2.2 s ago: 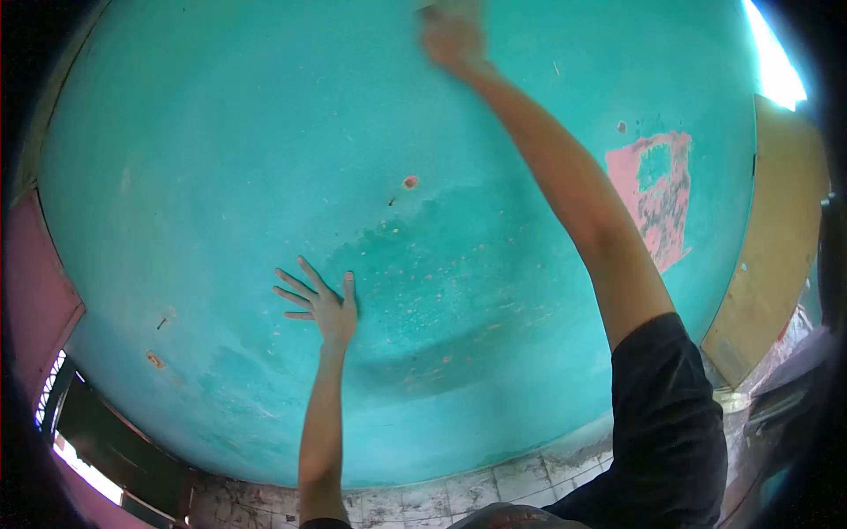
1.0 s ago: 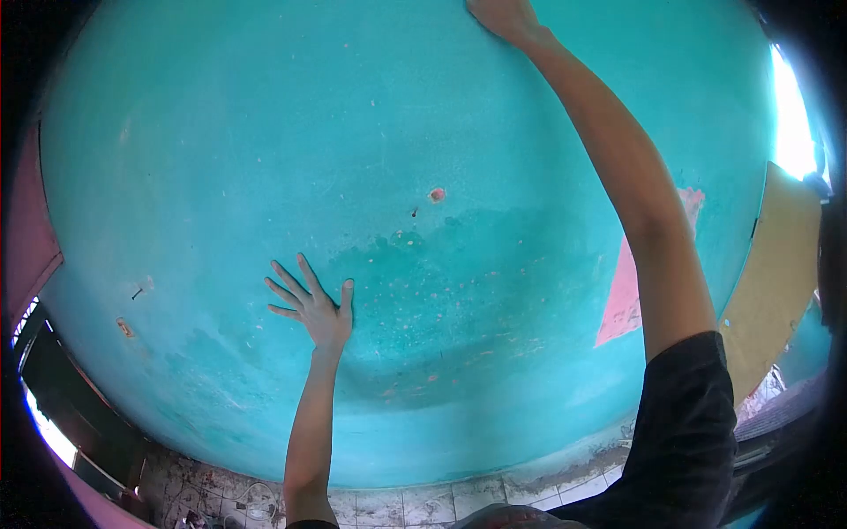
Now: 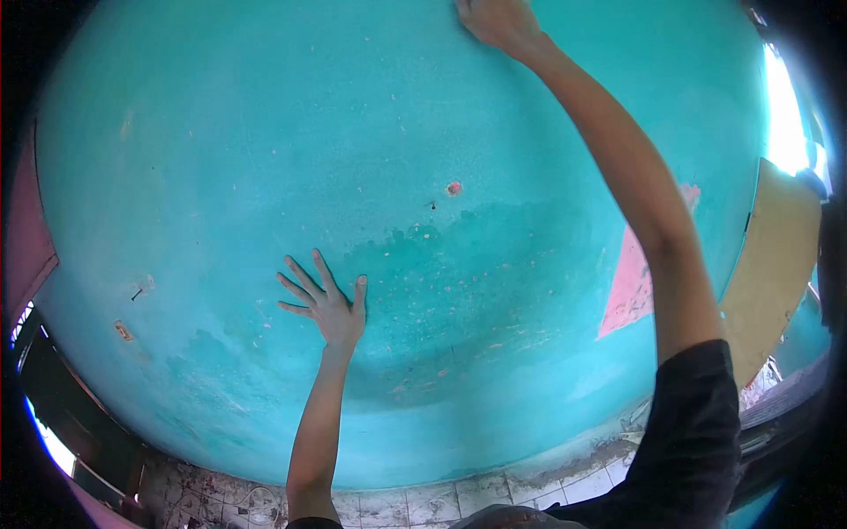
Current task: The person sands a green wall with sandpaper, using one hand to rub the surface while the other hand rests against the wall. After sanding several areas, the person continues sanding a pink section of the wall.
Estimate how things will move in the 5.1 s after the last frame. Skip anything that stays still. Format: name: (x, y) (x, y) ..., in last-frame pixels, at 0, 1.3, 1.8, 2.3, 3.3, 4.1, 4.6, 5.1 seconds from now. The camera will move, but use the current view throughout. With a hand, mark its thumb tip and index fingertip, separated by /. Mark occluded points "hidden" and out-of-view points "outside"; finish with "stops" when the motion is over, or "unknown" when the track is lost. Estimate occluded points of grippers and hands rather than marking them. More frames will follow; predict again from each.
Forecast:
sheet of sandpaper: hidden hidden hidden hidden (556, 15) (524, 15) outside outside

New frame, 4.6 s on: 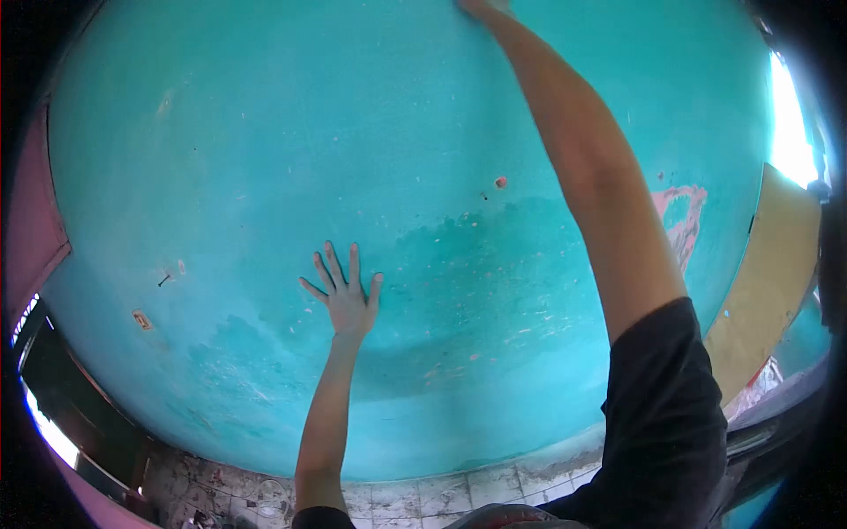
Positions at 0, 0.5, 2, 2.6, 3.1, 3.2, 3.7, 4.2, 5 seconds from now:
sheet of sandpaper: (499, 4) outside (644, 65) (592, 43) (654, 125) (606, 198) (558, 435) (553, 472) (552, 368)
right hand: outside outside (569, 46)/(571, 32) (582, 43)/(581, 24) (632, 137)/(635, 118) (598, 222)/(597, 200) (576, 421)/(565, 417) (568, 457)/(567, 454) (662, 355)/(656, 349)

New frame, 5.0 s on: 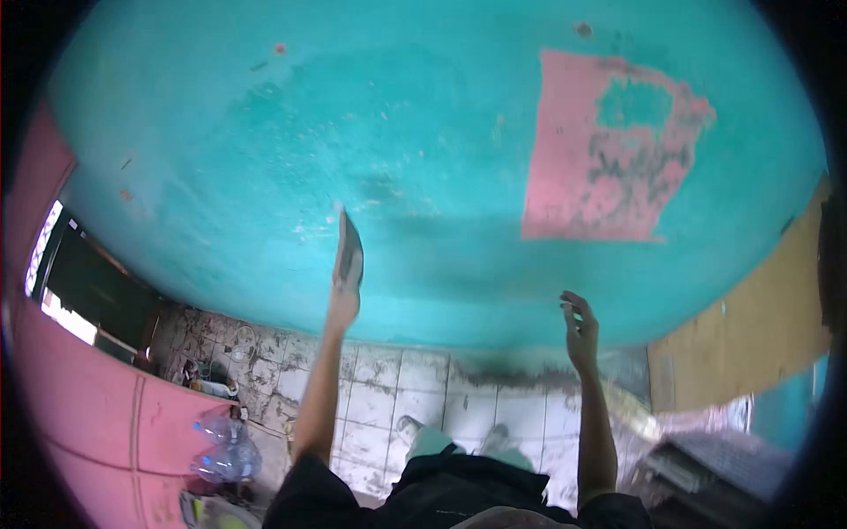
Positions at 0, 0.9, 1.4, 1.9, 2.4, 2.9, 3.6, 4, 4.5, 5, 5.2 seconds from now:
sheet of sandpaper: (349, 247) outside hidden hidden hidden hidden hidden hidden hidden outside hidden
left hand: (359, 253)/(347, 228) outside unknown
right hand: (567, 304)/(564, 292) (621, 159)/(637, 129) (638, 160)/(640, 131) (637, 155)/(641, 126) (656, 159)/(664, 129) (675, 168)/(682, 137) (709, 183)/(713, 154) (711, 185)/(716, 157) (707, 186)/(714, 158) (699, 171)/(711, 141) (658, 133)/(668, 98)

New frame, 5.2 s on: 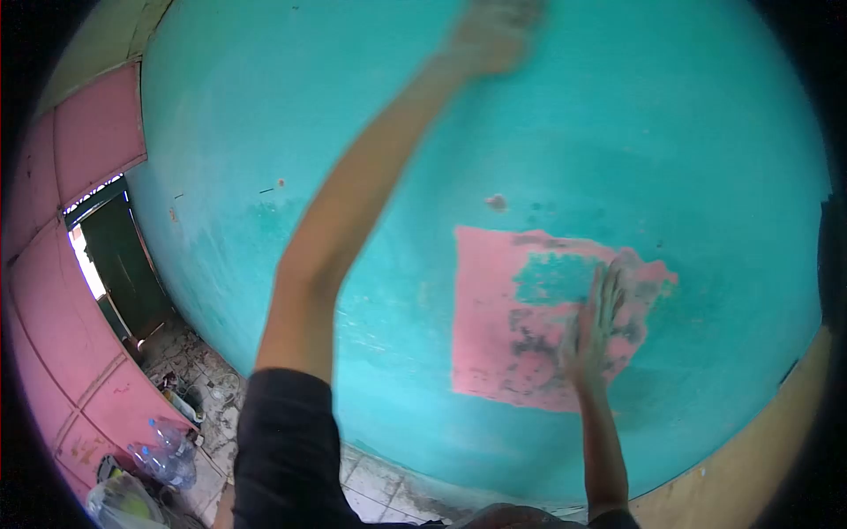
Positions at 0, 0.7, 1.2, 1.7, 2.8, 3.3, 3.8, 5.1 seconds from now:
sheet of sandpaper: (508, 9) (368, 57) (294, 63) (271, 72) (321, 60) (367, 56) (392, 33) (275, 113)
left hand: (518, 20)/outside (387, 65)/(394, 29) (318, 69)/(314, 41) (304, 58)/(291, 43) (373, 44)/(346, 22) (421, 30)/(390, 14) (444, 27)/(426, 3) (308, 94)/(293, 78)
right hand: (578, 310)/(597, 270) (577, 278)/(595, 247) (557, 289)/(578, 259) (559, 293)/(576, 262) (686, 307)/(699, 278) (719, 321)/(724, 293) (725, 336)/(732, 309) (638, 298)/(665, 271)

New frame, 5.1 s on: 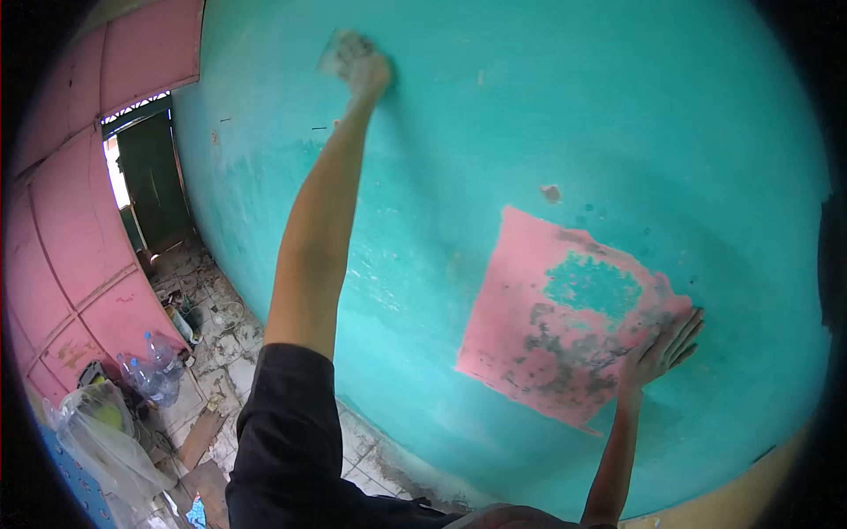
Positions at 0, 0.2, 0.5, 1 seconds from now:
sheet of sandpaper: (344, 54) (542, 36) (323, 46) (349, 13)
left hand: (382, 42)/(369, 25) (520, 62)/(539, 24) (359, 36)/(350, 18) outside
right hand: (659, 326)/(690, 308) (616, 286)/(648, 261) (590, 272)/(615, 245) (596, 304)/(611, 273)

